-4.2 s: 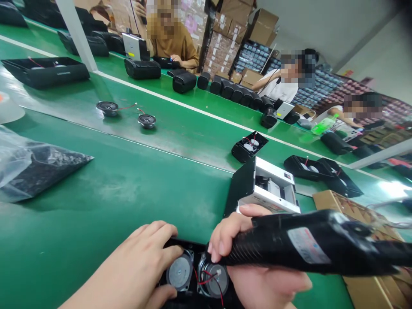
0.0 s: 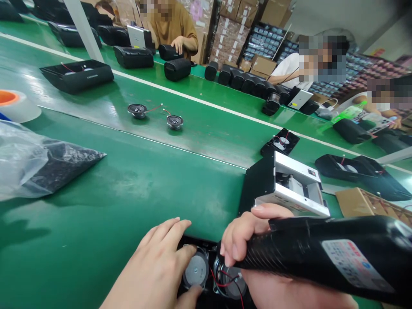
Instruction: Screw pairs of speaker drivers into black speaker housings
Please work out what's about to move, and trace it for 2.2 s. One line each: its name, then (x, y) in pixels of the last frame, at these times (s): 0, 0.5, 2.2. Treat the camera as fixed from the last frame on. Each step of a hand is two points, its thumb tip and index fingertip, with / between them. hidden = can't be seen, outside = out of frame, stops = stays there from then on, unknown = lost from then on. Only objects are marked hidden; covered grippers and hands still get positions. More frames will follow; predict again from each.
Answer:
black electric screwdriver: (322, 251) (324, 257) (284, 253)
right hand: (350, 287)/(258, 213) outside/(250, 222) outside/(233, 204)

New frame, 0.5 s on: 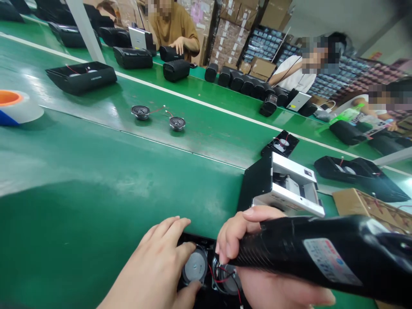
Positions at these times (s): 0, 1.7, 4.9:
black electric screwdriver: (312, 249) (277, 246) outside
right hand: (338, 296)/(246, 218) outside/(230, 202) outside/(380, 188)

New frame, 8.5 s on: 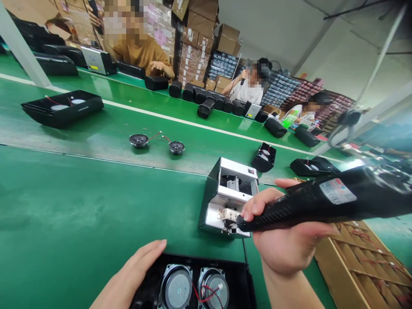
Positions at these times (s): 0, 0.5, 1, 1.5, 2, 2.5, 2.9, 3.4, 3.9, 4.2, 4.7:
black electric screwdriver: (322, 199) (320, 204) (254, 271) (199, 254) (195, 287) (196, 252) (179, 251) (361, 202) (310, 192) (309, 191) (309, 194)
black speaker housing with two drivers: hidden (194, 287) (185, 290) (176, 295) (172, 297) (177, 296) (182, 294) (188, 288) (192, 284) stops
right hand: (350, 229)/(278, 184) (335, 234)/(271, 180) (264, 273)/(213, 226) (204, 306)/(167, 229) (182, 286)/(154, 263) outside/(153, 252) outside/(160, 244) outside/(303, 188) (335, 210)/(279, 179) (332, 210)/(277, 179) (332, 212)/(274, 180)

